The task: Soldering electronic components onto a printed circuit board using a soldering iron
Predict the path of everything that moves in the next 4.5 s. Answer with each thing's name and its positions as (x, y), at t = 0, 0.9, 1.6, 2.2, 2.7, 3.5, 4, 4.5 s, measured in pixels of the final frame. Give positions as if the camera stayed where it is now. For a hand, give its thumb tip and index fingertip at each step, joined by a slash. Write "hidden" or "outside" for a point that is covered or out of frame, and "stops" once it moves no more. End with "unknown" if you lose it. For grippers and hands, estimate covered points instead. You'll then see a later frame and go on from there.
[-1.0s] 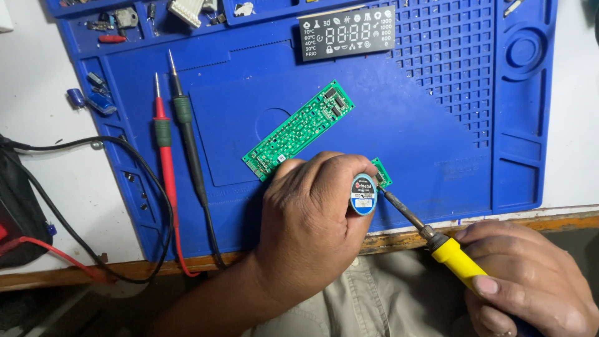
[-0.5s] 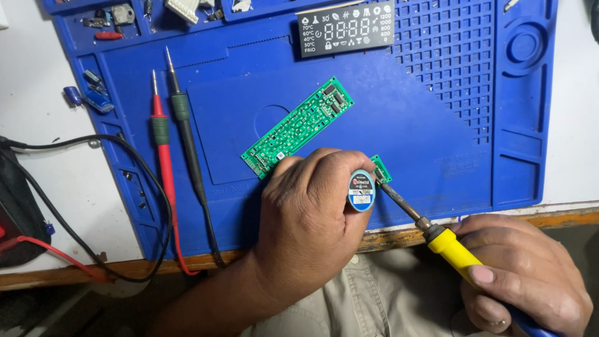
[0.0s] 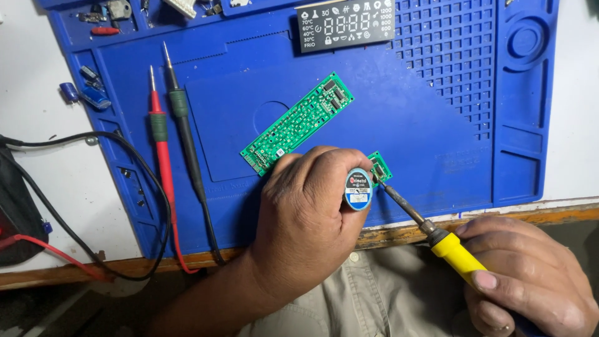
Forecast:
yellow and blue soldering iron: (451, 250) (444, 253) (436, 255) (437, 255) (443, 259) (442, 248) (447, 243) (455, 260)
left hand: (348, 194)/(363, 168) (350, 187)/(365, 168) (349, 188)/(365, 170) (353, 183)/(364, 168) (354, 182)/(364, 167) (352, 182)/(366, 170) (352, 185)/(366, 172) (346, 200)/(372, 178)
right hand: (486, 285)/(476, 271) (474, 295)/(468, 275) (454, 313)/(462, 281) (456, 316)/(461, 282) (467, 322)/(468, 288) (469, 311)/(465, 271) (486, 285)/(474, 267) (496, 309)/(483, 285)

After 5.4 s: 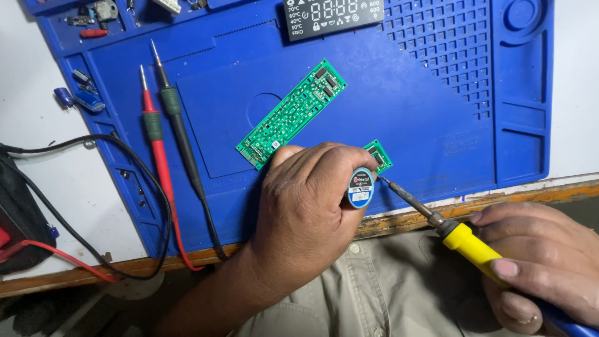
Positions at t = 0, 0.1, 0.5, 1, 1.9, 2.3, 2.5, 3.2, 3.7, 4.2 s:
yellow and blue soldering iron: (463, 241) (461, 240) (460, 241) (460, 240) (463, 239) (467, 239) (464, 237) (480, 205) (472, 174) (462, 160)
solder wire tube with blue cap: (360, 188) (359, 188) (363, 191) (363, 194) (364, 212) (361, 207) (361, 207) (301, 167) (292, 165) hidden
long green circuit board: (291, 114) (291, 114) (291, 114) (291, 114) (291, 114) (291, 114) (291, 114) (291, 114) (301, 127) (299, 116)
left hand: (346, 189)/(371, 168) (346, 187)/(371, 167) (350, 184)/(372, 171) (351, 183)/(372, 174) (357, 186)/(371, 190) (346, 184)/(366, 184) (345, 186)/(368, 183) (309, 147)/(301, 151) (269, 153)/(283, 152) (293, 139)/(299, 145)
right hand: (508, 267)/(488, 248) (506, 265)/(485, 244) (509, 282)/(491, 267) (510, 285)/(493, 267) (504, 261)/(485, 245) (509, 257)/(483, 246) (501, 253)/(478, 242) (553, 239)/(516, 222) (567, 237)/(538, 185) (547, 219)/(517, 171)

